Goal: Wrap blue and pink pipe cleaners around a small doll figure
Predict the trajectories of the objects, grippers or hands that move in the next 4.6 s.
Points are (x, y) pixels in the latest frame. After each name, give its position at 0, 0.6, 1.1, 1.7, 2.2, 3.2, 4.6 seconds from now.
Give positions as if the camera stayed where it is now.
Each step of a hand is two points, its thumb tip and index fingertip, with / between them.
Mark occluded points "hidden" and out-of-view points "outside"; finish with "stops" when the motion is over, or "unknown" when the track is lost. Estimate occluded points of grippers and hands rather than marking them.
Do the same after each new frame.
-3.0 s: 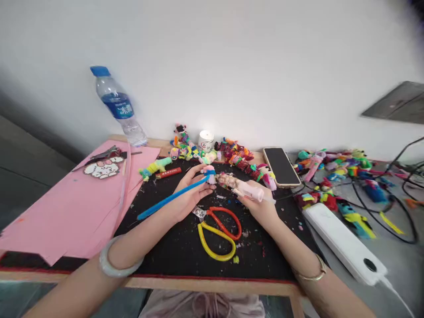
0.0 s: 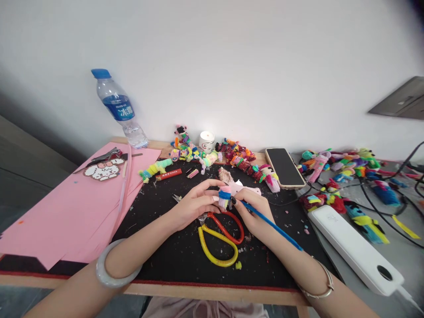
small pink pipe-cleaner doll: (225, 198) (224, 197) (225, 197) (224, 197) (223, 197) (214, 185) (207, 178)
blue pipe cleaner: (266, 220) (264, 219) (267, 219) (265, 219) (265, 221) (211, 220) (220, 213)
left hand: (221, 199)/(225, 186) (225, 204)/(225, 186) (225, 204)/(228, 186) (224, 202)/(227, 186) (224, 202)/(226, 190) (218, 189)/(215, 178) (210, 184)/(210, 170)
right hand: (236, 201)/(233, 207) (234, 201)/(231, 207) (234, 201)/(235, 206) (235, 201)/(233, 202) (233, 203)/(232, 207) (244, 198)/(239, 179) (252, 186)/(252, 196)

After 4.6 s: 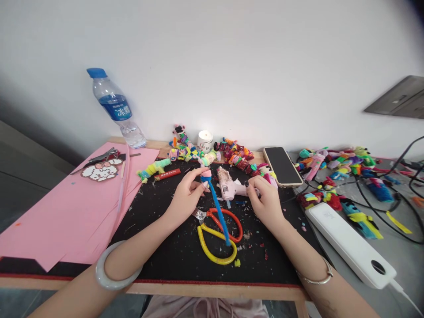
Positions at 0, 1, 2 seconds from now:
small pink pipe-cleaner doll: (206, 178) (212, 187) (211, 187)
blue pipe cleaner: (219, 212) (226, 219) (225, 220)
left hand: (208, 183)/(208, 169) (206, 188)/(212, 178) (204, 185)/(211, 179)

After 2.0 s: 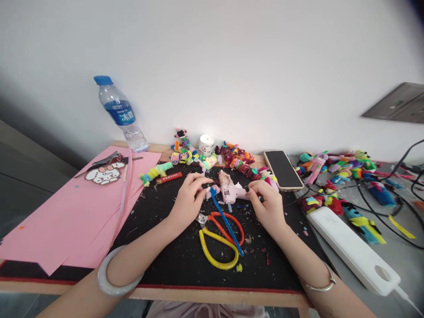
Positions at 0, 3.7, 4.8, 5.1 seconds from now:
small pink pipe-cleaner doll: (213, 192) (213, 192) (213, 175) (214, 175)
blue pipe cleaner: (227, 223) (227, 223) (195, 202) (193, 202)
pink hot glue gun: (231, 191) (231, 191) (245, 191) (244, 192)
left hand: (205, 188)/(213, 182) (166, 213)/(170, 206) (213, 178)/(212, 168) (213, 178)/(212, 168)
right hand: (250, 189)/(248, 195) (301, 216)/(291, 205) (236, 197)/(239, 196) (235, 196)/(240, 199)

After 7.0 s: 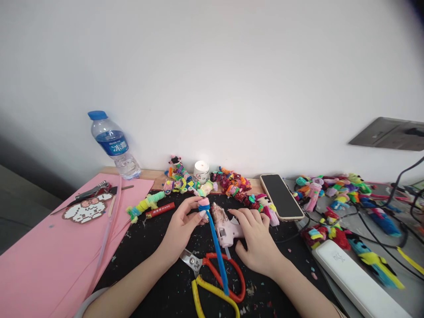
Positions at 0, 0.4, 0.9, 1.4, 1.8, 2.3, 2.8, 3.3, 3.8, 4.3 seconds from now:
small pink pipe-cleaner doll: (204, 208) (218, 225) (221, 227) (220, 225) (222, 226) (224, 230) (225, 233) (225, 233) stops
blue pipe cleaner: (219, 251) (254, 270) (261, 272) (262, 267) (263, 261) (266, 265) (266, 266) (264, 263) stops
left hand: (203, 211)/(203, 200) (217, 230)/(220, 217) (220, 237)/(222, 217) (219, 233)/(221, 214) (219, 233)/(220, 213) (221, 239)/(224, 218) (222, 241)/(226, 222) (222, 239)/(226, 221) (224, 247)/(224, 221) (223, 243)/(223, 219)
right hand: (243, 240)/(230, 213) (236, 245)/(233, 241) (240, 245)/(237, 249) (240, 240)/(236, 244) (240, 236)/(235, 239) (239, 238)/(234, 242) (238, 239)/(232, 242) (238, 237)/(231, 242) (234, 239)/(229, 242) (235, 240)/(231, 248)

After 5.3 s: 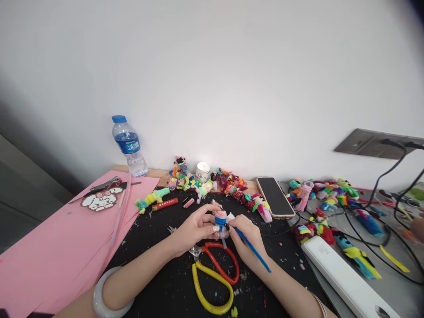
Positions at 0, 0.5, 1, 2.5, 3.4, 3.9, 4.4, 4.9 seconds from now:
small pink pipe-cleaner doll: (221, 221) (220, 221) (220, 223) (206, 202) stops
blue pipe cleaner: (251, 246) (253, 248) (247, 258) (197, 211) (199, 218) (195, 214) (193, 209) (198, 216)
pink hot glue gun: (229, 219) (229, 219) (229, 219) (237, 219) (237, 218) (239, 216) (240, 216) (239, 219)
left hand: (220, 229)/(222, 212) (221, 227)/(221, 214) (221, 228)/(222, 217) (208, 205)/(205, 194) (210, 208)/(207, 196) stops
right hand: (231, 226)/(228, 233) (230, 228)/(229, 233) (228, 234)/(226, 238) (230, 224)/(230, 221) (232, 224)/(240, 228) (232, 222)/(236, 225) (234, 222)/(238, 225) (232, 224)/(240, 229)

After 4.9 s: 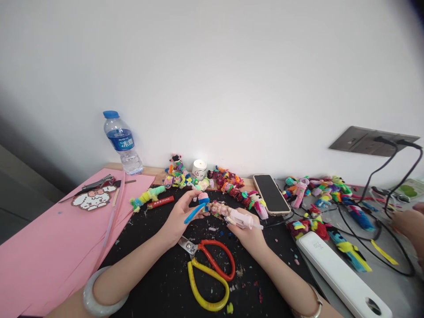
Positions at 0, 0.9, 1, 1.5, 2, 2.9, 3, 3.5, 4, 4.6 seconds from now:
small pink pipe-cleaner doll: (204, 201) (203, 200) (203, 200) (200, 198) (208, 208) (211, 214) (211, 214) (213, 218) stops
blue pipe cleaner: (193, 214) (188, 205) (188, 205) (199, 211) (219, 238) (242, 231) (242, 231) (240, 235) stops
pink hot glue gun: (235, 216) (234, 213) (234, 213) (224, 212) stops
left hand: (204, 205)/(203, 194) (203, 203)/(202, 193) (203, 203)/(201, 193) (202, 203)/(200, 191) (207, 213)/(212, 203) (210, 217)/(211, 205) (209, 217)/(211, 204) (210, 221)/(214, 207) (211, 225)/(216, 211) (212, 224)/(215, 212)
right hand: (228, 221)/(236, 226) (228, 220)/(232, 222) (228, 219)/(233, 223) (234, 221)/(229, 205) (221, 236)/(217, 215) (232, 224)/(227, 227) (231, 224)/(228, 227) (227, 225)/(224, 229) (226, 226)/(223, 230) (228, 225)/(222, 224)

